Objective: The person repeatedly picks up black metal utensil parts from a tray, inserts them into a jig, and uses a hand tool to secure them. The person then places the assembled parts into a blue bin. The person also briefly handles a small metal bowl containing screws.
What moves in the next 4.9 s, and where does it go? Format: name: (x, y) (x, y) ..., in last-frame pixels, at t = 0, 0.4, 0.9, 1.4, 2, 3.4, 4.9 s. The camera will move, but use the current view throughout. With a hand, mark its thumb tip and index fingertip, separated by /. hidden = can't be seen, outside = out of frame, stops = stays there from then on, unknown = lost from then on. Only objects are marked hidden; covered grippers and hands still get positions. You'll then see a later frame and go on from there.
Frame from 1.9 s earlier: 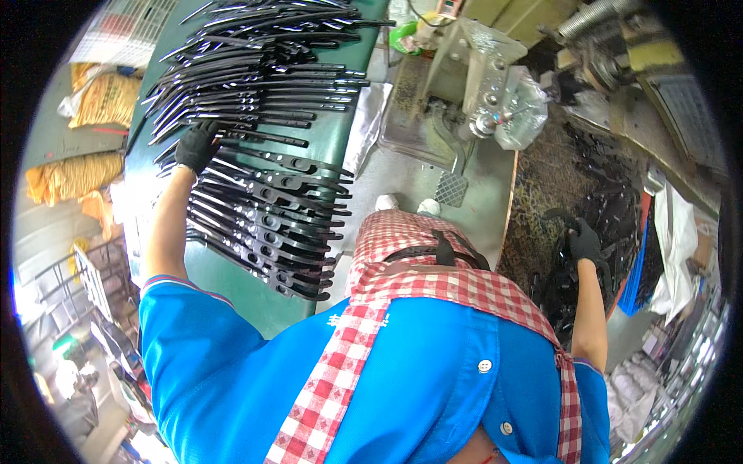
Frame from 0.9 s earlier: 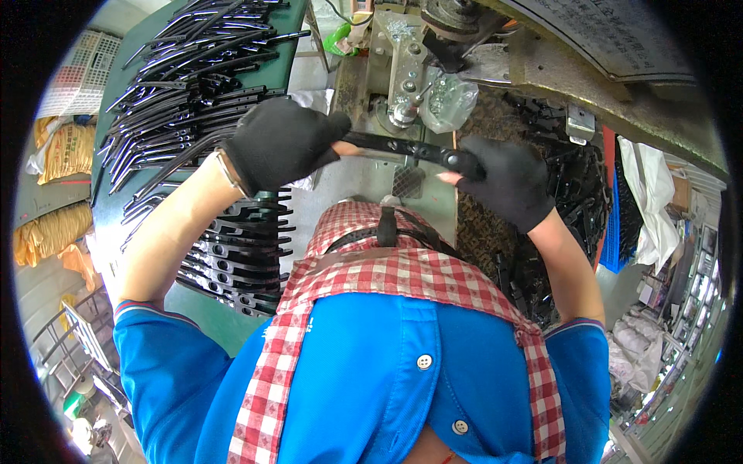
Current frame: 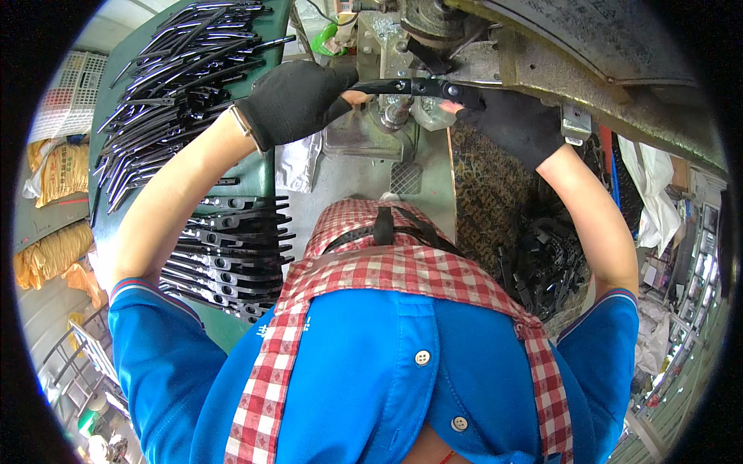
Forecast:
long bent black metal arm: (290, 93) (294, 81) (278, 82) (270, 92) (172, 212) stops
curved black arm head: (470, 95) (471, 95) (459, 98) (466, 101) (274, 198) hidden hidden
long bent black metal arm: hidden hidden hidden hidden hidden (197, 165) (286, 147)
curved black arm head: hidden hidden hidden hidden hidden (546, 172) (461, 153)
left hand: (360, 98)/(343, 85) (370, 94)/(352, 89) (350, 94)/(347, 76) (347, 97)/(345, 76) (203, 199)/(208, 187) (207, 167)/(205, 150) (350, 158)/(330, 144)
right hand: (440, 112)/(465, 94) (439, 110)/(460, 93) (435, 144)/(446, 124) (431, 102)/(435, 95) (430, 99)/(437, 93) (535, 163)/(546, 164) (452, 155)/(462, 149)

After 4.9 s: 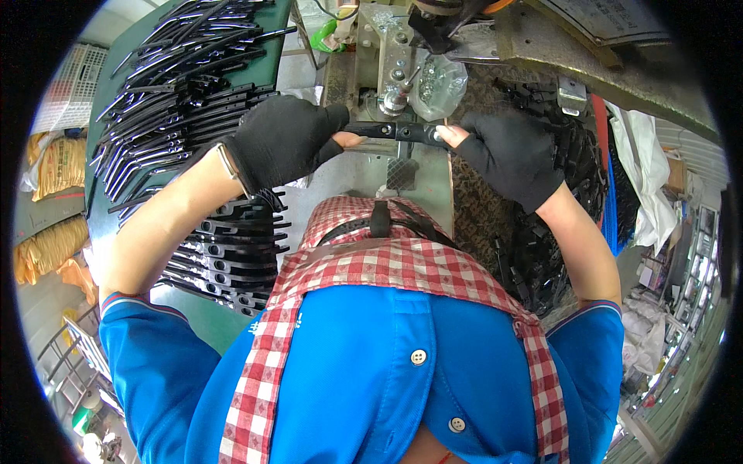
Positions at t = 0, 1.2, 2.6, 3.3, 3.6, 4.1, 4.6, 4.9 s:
long bent black metal arm: (284, 128) (298, 63) (155, 226) (163, 227) hidden hidden hidden hidden
curved black arm head: (459, 137) (454, 83) (266, 207) (247, 221) hidden hidden hidden hidden
long bent black metal arm: hidden hidden hidden hidden (168, 169) (169, 160) (240, 132) (286, 117)
curved black arm head: hidden hidden hidden hidden hidden (559, 190) (549, 149) (486, 128)
left hand: (349, 140)/(329, 127) (372, 75)/(350, 69) (184, 224)/(189, 210) (177, 207)/(170, 197) (180, 174)/(182, 162) (176, 175)/(179, 160) (269, 134)/(277, 108) (352, 124)/(351, 102)
right hand: (450, 138)/(460, 134) (437, 69)/(462, 98) (423, 93)/(434, 88) (448, 63)/(446, 62) (423, 75)/(421, 73) (542, 190)/(542, 176) (536, 153)/(539, 140) (490, 127)/(483, 117)

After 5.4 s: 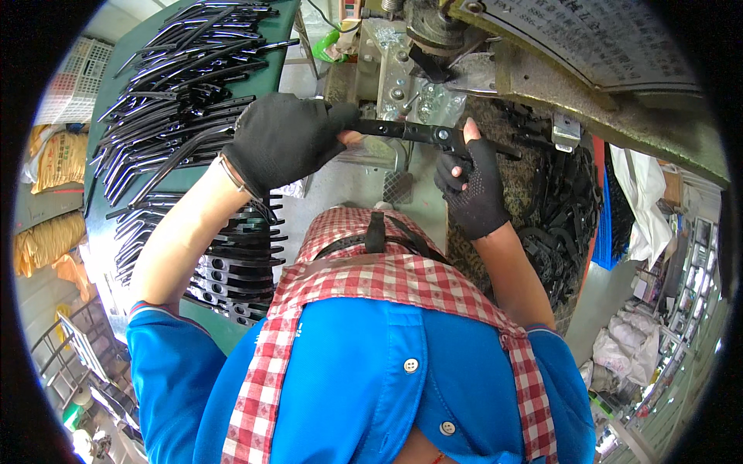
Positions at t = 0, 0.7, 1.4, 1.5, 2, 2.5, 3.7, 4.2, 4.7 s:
long bent black metal arm: (279, 128) (300, 83) (300, 70) (300, 68) (282, 86) (287, 87) (168, 205) hidden hidden
curved black arm head: (464, 143) (462, 103) (460, 99) (460, 100) (463, 117) (461, 114) (246, 205) hidden hidden
left hand: (353, 141)/(343, 121) (372, 95)/(366, 78) (383, 90)/(372, 72) (386, 94)/(371, 77) (342, 100)/(337, 85) (365, 101)/(376, 72) (182, 191)/(183, 186) (180, 211)/(178, 202) (191, 189)/(186, 173)
right hand: (471, 126)/(450, 145) (475, 94)/(475, 117) (475, 91)/(465, 79) (472, 94)/(462, 84) (443, 116)/(433, 116) (419, 103)/(423, 100) (420, 75)/(428, 78) (428, 97)/(429, 101) (430, 221)/(427, 222)

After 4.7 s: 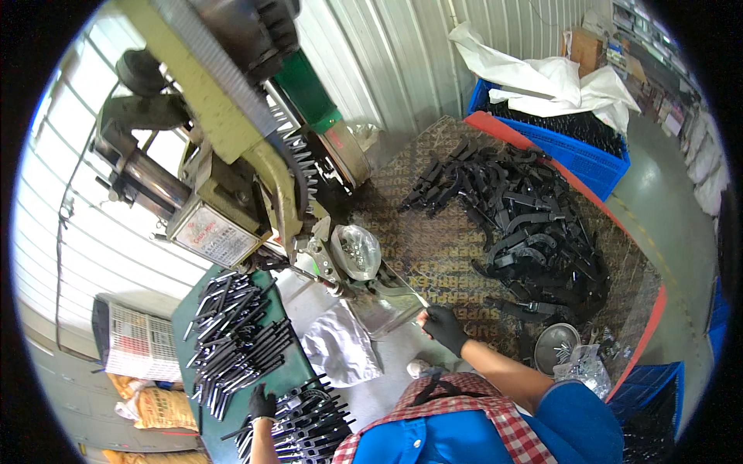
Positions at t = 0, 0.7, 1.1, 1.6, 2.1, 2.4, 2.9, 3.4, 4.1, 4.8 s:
clear plastic bag of screws: (584, 374) (584, 374) (584, 374) (581, 384) (581, 386) (577, 384) (569, 384) (583, 383) (578, 377) (578, 377)
thin metal rod tool: (406, 287) (506, 369) hidden hidden hidden hidden hidden hidden hidden hidden
left hand: (273, 394)/(265, 385) (491, 359)/(495, 350) (557, 358)/(556, 353) (550, 374)/(551, 368) (555, 370)/(551, 367) (553, 368)/(550, 362) (549, 364)/(541, 364) (554, 373)/(547, 372) (552, 366)/(546, 365) (516, 379)/(512, 382)
right hand: (418, 321)/(419, 323) (526, 388)/(523, 387) (576, 360)/(576, 352) (564, 374)/(564, 373) (556, 369)/(562, 368) (563, 368)/(566, 348) (558, 350)/(558, 337) (556, 375)/(561, 371) (562, 353)/(563, 341) (572, 333)/(571, 329)

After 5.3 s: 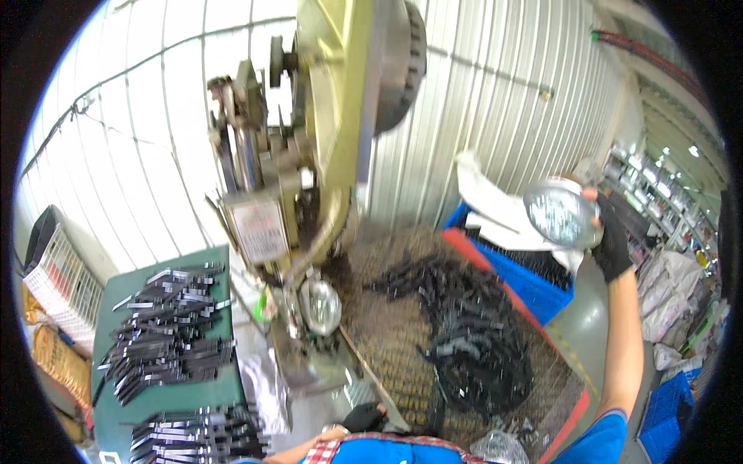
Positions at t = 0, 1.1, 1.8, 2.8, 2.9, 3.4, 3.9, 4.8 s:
long bent black metal arm: hidden hidden hidden hidden hidden (195, 376) (174, 377) (223, 338)
curved black arm head: hidden hidden hidden hidden hidden hidden (456, 334) (351, 341)
small round metal bowl: (562, 215) hidden (554, 421) (553, 416) (553, 416) (553, 416) hidden hidden
pile of curved black parts: (470, 331) (470, 331) (470, 331) (451, 330) (452, 329) (442, 324) (373, 314) (373, 314)
left hand: (382, 412)/(382, 418) (352, 391)/(355, 397) (422, 416)/(426, 407) (417, 382)/(421, 351) (416, 380)/(421, 350) (368, 391)/(370, 376) (193, 392)/(189, 382) (264, 361)/(269, 339)
right hand: (597, 210)/(584, 194) (555, 82)/(557, 78) (567, 423)/(581, 418) (466, 326)/(479, 307) (477, 324)/(490, 308) (491, 375)/(499, 366) (440, 329)/(445, 320) (323, 352)/(327, 340)

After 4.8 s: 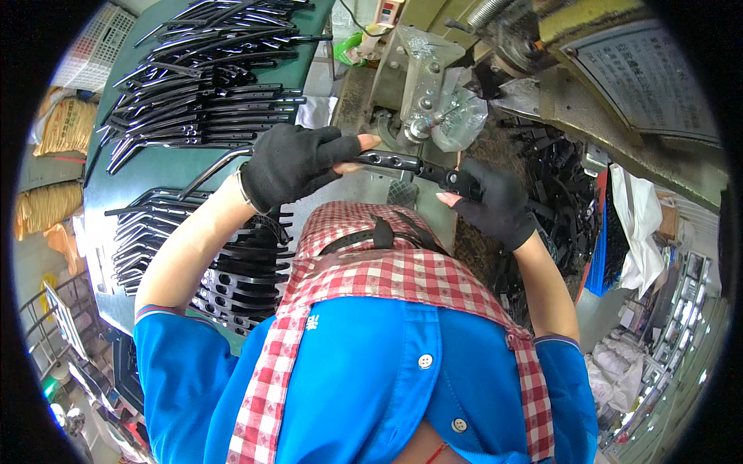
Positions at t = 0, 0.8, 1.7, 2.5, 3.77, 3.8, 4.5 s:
long bent black metal arm: (290, 152) (346, 121) (350, 69) (323, 72) (173, 208) stops
curved black arm head: (474, 188) (481, 156) (503, 119) (484, 133) (255, 223) stops
left hand: (343, 167)/(371, 137) (383, 148)/(397, 126) (419, 96)/(415, 77) (381, 101)/(383, 82) (184, 180)/(184, 162) (177, 177)/(179, 159) (185, 150)/(194, 136)
right hand: (445, 200)/(460, 182) (460, 167)/(480, 145) (470, 135)/(495, 123) (445, 156)/(448, 154) (473, 102)/(467, 103) (470, 104)/(462, 104) (533, 219)/(542, 222)

